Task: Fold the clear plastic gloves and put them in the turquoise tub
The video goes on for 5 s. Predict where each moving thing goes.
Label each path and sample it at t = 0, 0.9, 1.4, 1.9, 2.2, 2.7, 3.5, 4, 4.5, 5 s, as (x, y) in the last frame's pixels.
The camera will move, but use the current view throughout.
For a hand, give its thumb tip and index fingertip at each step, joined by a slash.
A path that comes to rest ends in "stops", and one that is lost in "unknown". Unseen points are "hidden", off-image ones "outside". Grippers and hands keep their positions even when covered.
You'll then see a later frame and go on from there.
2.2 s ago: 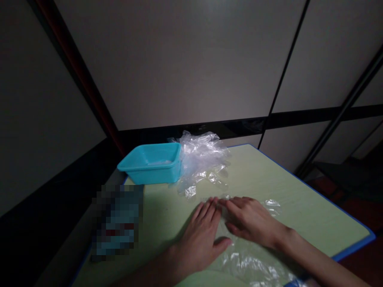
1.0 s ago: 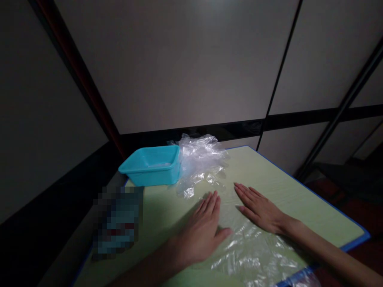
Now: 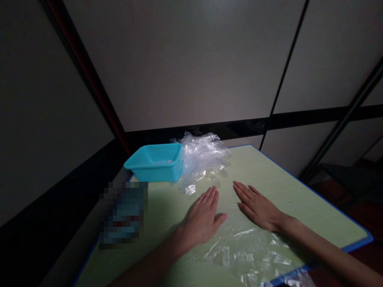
clear plastic glove: (247, 239) (240, 230) (238, 225) (248, 211) (247, 210) (249, 213) (243, 208) (246, 209) stops
left hand: (226, 216)/(218, 193) (217, 214)/(209, 190) (222, 211)/(212, 189) (232, 195)/(221, 177) (233, 194)/(224, 176) (258, 204)/(247, 185) (227, 212)/(219, 187) (228, 209)/(220, 184) (294, 219)/(277, 195) (237, 217)/(233, 193)
right hand: (238, 205)/(232, 187) (231, 196)/(223, 181) (250, 215)/(243, 192) (263, 196)/(257, 179) (262, 196)/(257, 178) (263, 197)/(257, 179) (244, 223)/(246, 195) unknown

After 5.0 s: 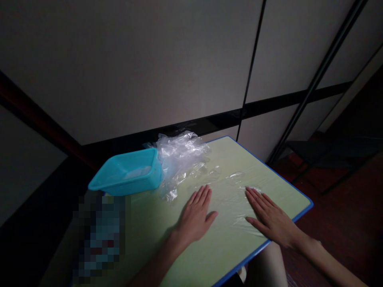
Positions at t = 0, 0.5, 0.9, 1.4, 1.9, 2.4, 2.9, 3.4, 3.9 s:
left hand: (218, 213)/(213, 191) (211, 208)/(203, 185) (250, 204)/(242, 187) (210, 212)/(205, 192) (209, 213)/(205, 192) (210, 213)/(205, 192) (196, 223)/(192, 199) (223, 195)/(213, 179) (197, 203)/(191, 186)

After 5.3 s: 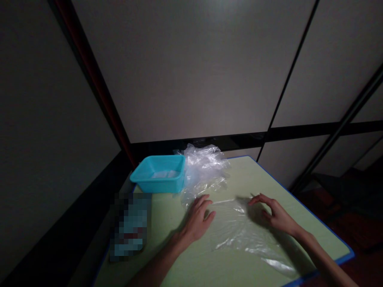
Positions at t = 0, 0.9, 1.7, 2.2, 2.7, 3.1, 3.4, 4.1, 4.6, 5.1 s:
clear plastic glove: (242, 229) (244, 225) (242, 226) (243, 227) (243, 227) (242, 227) (243, 226) (241, 222) (242, 221) (240, 218)
left hand: (212, 213)/(214, 205) (220, 222)/(217, 202) unknown
right hand: (262, 212)/(250, 207) (234, 217)/(229, 199) (250, 220)/(246, 199) (266, 223)/(264, 201) unknown

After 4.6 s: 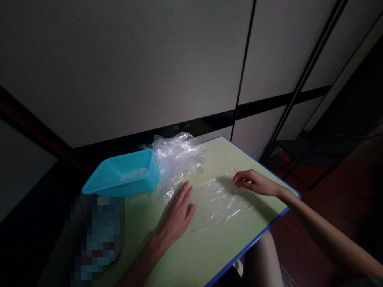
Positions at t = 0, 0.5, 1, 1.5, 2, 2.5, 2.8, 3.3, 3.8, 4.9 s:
clear plastic glove: (218, 200) (216, 198) (216, 199) (216, 201) (215, 202) (215, 206) (220, 213) (225, 215) (230, 219) (227, 208)
left hand: (194, 204)/(194, 187) (238, 234)/(241, 213) (243, 253)/(243, 215) (236, 284)/(238, 234) (209, 247)/(215, 218) (216, 258)/(221, 228) (234, 278)/(236, 243) (258, 271)/(259, 241) (203, 203)/(209, 193) (200, 179)/(201, 169)
right hand: (238, 184)/(234, 185) (232, 185)/(228, 180) (227, 187)/(223, 183) (226, 187)/(223, 184) (233, 178)/(227, 178) (225, 182)/(219, 177) (217, 186)/(208, 181) (210, 201)/(195, 197) (239, 182)/(231, 178) (232, 174)/(223, 168)

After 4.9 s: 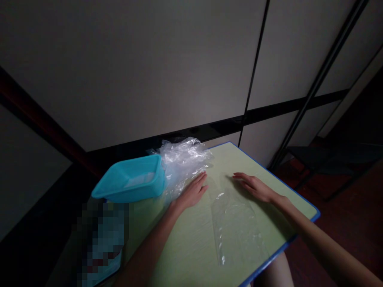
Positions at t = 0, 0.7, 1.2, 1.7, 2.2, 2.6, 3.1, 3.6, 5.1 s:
clear plastic glove: (236, 221) (236, 216) (236, 214) (236, 219) (239, 225) (236, 222) (234, 208) (233, 195) (231, 198)
left hand: (207, 187)/(208, 176) (228, 217)/(231, 194) (231, 242)/(236, 212) (225, 259)/(232, 219) (221, 252)/(227, 220) (214, 234)/(225, 218) (218, 233)/(224, 216) (222, 195)/(221, 202) (218, 192)/(218, 191)
right hand: (241, 183)/(232, 177) (235, 214)/(226, 191) (243, 230)/(233, 199) (265, 266)/(244, 218) (271, 267)/(252, 255) (268, 251)/(250, 240) (254, 200)/(249, 209) (247, 179)/(240, 185) (245, 192)/(243, 179)

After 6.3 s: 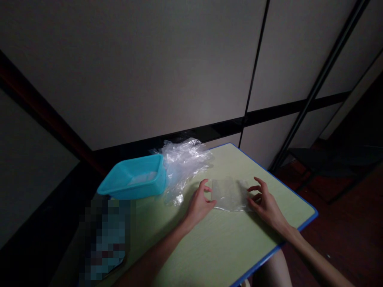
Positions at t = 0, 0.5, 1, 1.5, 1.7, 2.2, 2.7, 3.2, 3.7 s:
left hand: (212, 202)/(208, 181) (214, 208)/(210, 186) (212, 210)/(211, 187) (206, 210)/(212, 194) (213, 203)/(219, 192) (232, 202)/(228, 187) (232, 203)/(229, 187) (220, 206)/(220, 187) (224, 232)/(230, 211)
right hand: (248, 197)/(253, 179) (251, 203)/(255, 184) (252, 208)/(252, 187) (260, 212)/(255, 191) (256, 205)/(246, 190) (233, 199)/(230, 185) (232, 200)/(230, 185) (241, 210)/(238, 190) (240, 236)/(233, 207)

